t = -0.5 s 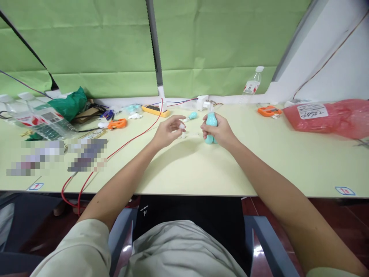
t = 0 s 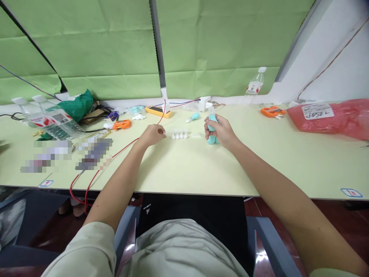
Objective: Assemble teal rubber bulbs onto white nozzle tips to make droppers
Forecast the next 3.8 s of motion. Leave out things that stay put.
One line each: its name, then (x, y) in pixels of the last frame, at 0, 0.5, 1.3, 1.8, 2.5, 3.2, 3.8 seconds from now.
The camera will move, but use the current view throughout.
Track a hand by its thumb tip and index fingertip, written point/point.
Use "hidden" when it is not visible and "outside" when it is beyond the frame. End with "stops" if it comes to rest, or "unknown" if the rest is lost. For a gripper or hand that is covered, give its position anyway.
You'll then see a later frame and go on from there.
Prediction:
teal rubber bulb: (212, 121) (210, 123) (198, 139) (196, 143) (196, 140) (205, 130) (204, 130)
clear plastic collar: (211, 110) (209, 112) (189, 136) (186, 141) (184, 131) (160, 120) (166, 131)
left hand: (165, 136)/(165, 136) (168, 140)/(169, 138) (183, 135)/(180, 137) (190, 139)/(186, 148) (182, 128)/(184, 136) (162, 123)/(161, 119) (168, 135)/(166, 131)
right hand: (205, 121)/(207, 122) (203, 124)/(205, 124) (191, 143)/(196, 144) (191, 147)/(191, 148) (189, 145)/(189, 143) (197, 132)/(200, 133) (196, 133)/(199, 135)

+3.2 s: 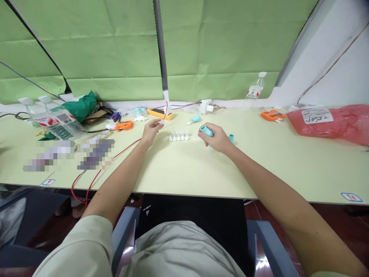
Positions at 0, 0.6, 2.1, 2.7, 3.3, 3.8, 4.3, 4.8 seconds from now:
teal rubber bulb: (206, 132) (205, 132) (223, 127) (222, 129) (221, 130) stops
teal rubber bulb: (197, 119) (197, 119) (197, 119) (197, 119) (197, 119) (197, 119) (197, 118) (204, 102)
clear plastic collar: (162, 122) (167, 132) (170, 133) (170, 133) (170, 133) (170, 133) hidden hidden
white nozzle tip: (189, 123) (189, 123) (189, 123) (189, 123) (189, 123) (189, 123) (190, 114) (191, 104)
clear plastic collar: (192, 122) (192, 122) (192, 122) (192, 122) (192, 122) (192, 122) (194, 113) (195, 104)
left hand: (164, 125)/(162, 121) (170, 137)/(167, 133) (159, 137)/(164, 130) (160, 136)/(164, 131) (160, 137)/(165, 131) (160, 133)/(164, 128) (193, 128)/(192, 122) (192, 111)/(191, 110)
right hand: (198, 134)/(201, 135) (197, 135)/(200, 137) (223, 124)/(222, 122) (222, 131)/(217, 128) (222, 131)/(216, 131) (219, 127)/(215, 130) (228, 114)/(222, 124) (228, 112)/(226, 114)

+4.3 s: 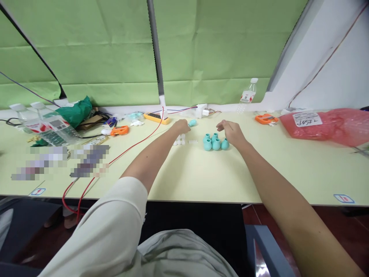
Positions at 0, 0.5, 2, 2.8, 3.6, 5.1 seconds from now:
teal rubber bulb: (193, 122) (199, 108) (198, 148) (200, 149) (200, 146) (199, 150)
white nozzle tip: (186, 119) (187, 109) hidden hidden hidden hidden
clear plastic collar: (189, 118) (191, 109) (190, 149) (191, 151) (192, 147) (191, 150)
left hand: (190, 132)/(188, 127) (187, 116)/(187, 115) (191, 150)/(190, 150) (191, 150)/(192, 152) (189, 147)/(192, 149) (188, 151)/(190, 154)
right hand: (223, 119)/(217, 128) (223, 117)/(221, 119) (193, 152)/(191, 154) (196, 154)/(194, 156) (195, 149)/(196, 151) (196, 153)/(198, 155)

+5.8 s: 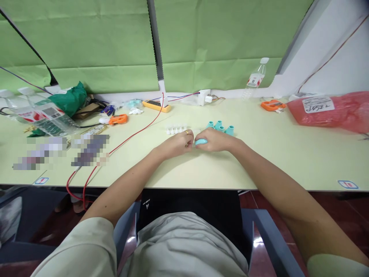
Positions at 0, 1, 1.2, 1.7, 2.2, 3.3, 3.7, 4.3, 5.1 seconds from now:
teal rubber bulb: (202, 142) (201, 141) (201, 141) (200, 141) (201, 139) (229, 111) stops
white nozzle tip: hidden hidden hidden hidden (188, 140) (217, 107) (216, 107) stops
clear plastic collar: hidden hidden hidden (192, 141) (192, 139) (221, 108) (220, 108) (219, 110) (219, 111)
left hand: (190, 145)/(190, 147) (189, 142)/(192, 142) (189, 144)/(191, 143) (189, 144)/(188, 139) (189, 139)/(186, 130) (197, 120)/(201, 119) (200, 127)/(206, 123) (199, 127)/(205, 125) (200, 128)/(202, 130)
right hand: (199, 147)/(204, 148) (198, 144)/(199, 146) (198, 146)/(198, 146) (199, 145)/(198, 146) (199, 141)/(195, 141) (225, 113)/(224, 111) (224, 114)/(222, 113) stops

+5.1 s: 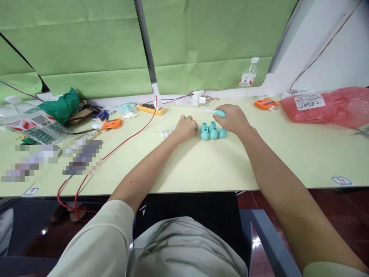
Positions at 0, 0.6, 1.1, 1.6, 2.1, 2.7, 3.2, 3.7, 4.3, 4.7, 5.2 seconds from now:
teal rubber bulb: (220, 114) (209, 121) (202, 126) (206, 116) (201, 129) (203, 127) (206, 124) (219, 113) (220, 110) (218, 112) (213, 114)
white nozzle tip: (208, 112) (193, 120) (187, 127) (182, 120) (187, 124) (190, 127) (180, 120) (160, 113) (144, 121) (149, 127) (156, 133)
clear plastic collar: (212, 112) (198, 119) (192, 127) (203, 107) (201, 123) (203, 123) (207, 121) (220, 109) (220, 107) (216, 108) (207, 111)
left hand: (195, 130)/(197, 132) (187, 127)/(188, 116) (190, 128)/(191, 129) (183, 116)/(184, 121) (188, 126)/(185, 123) (190, 129)/(192, 127) (181, 119)/(178, 119) (159, 106)/(157, 111) (147, 120)/(144, 119) (151, 131)/(153, 127) (154, 136)/(157, 134)
right hand: (216, 116)/(215, 116) (203, 124)/(200, 122) (196, 130)/(193, 128) (199, 119)/(203, 116) (186, 129)/(189, 128) (188, 130)/(190, 130) (194, 122)/(193, 122) (206, 112)/(209, 115) (214, 113)/(215, 108) (211, 112)/(215, 108) (206, 116)/(208, 111)

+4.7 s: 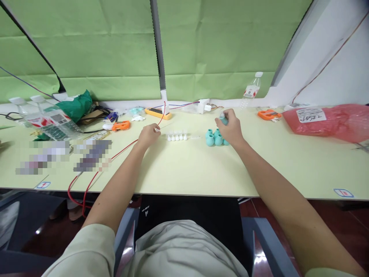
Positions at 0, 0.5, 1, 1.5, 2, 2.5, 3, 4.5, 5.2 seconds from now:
teal rubber bulb: (224, 120) (219, 122) (216, 124) (205, 134) (199, 139) (202, 135) (209, 128) (213, 126) (212, 125)
white nozzle tip: (157, 130) (163, 137) (166, 138) hidden hidden hidden (165, 139) stops
clear plastic collar: (222, 116) (214, 118) (210, 121) (195, 134) (190, 139) (181, 127) (159, 134) (159, 132) (164, 133)
left hand: (159, 134)/(160, 131) (161, 139)/(163, 137) (165, 141)/(166, 140) (189, 137)/(187, 128) (194, 136)/(191, 139) (181, 123)/(179, 128) (158, 139)/(159, 137) (158, 136)/(159, 132) (159, 130)/(158, 125)
right hand: (217, 120)/(221, 116) (212, 123)/(214, 119) (210, 125)/(211, 121) (198, 137)/(197, 133) (192, 142)/(193, 143) (194, 139)/(195, 138) (202, 131)/(204, 130) (206, 127)/(209, 127) (207, 126)/(207, 128)

